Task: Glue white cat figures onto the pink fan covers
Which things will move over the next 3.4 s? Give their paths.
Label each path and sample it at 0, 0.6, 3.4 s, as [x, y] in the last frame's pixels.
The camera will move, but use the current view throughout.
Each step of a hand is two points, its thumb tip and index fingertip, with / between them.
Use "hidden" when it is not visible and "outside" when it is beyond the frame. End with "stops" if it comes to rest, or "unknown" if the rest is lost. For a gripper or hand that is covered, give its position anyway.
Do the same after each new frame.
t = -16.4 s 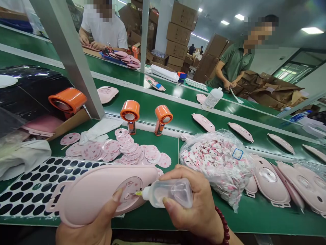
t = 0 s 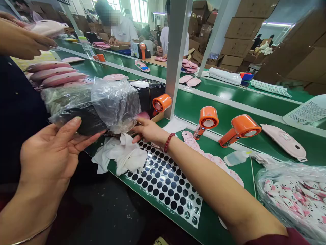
left hand: [86, 120]/[75, 130] [79, 117]/[71, 129] [242, 145]/[228, 137]
right hand: [134, 131]/[127, 126] [124, 138]/[126, 141] [254, 145]/[251, 131]

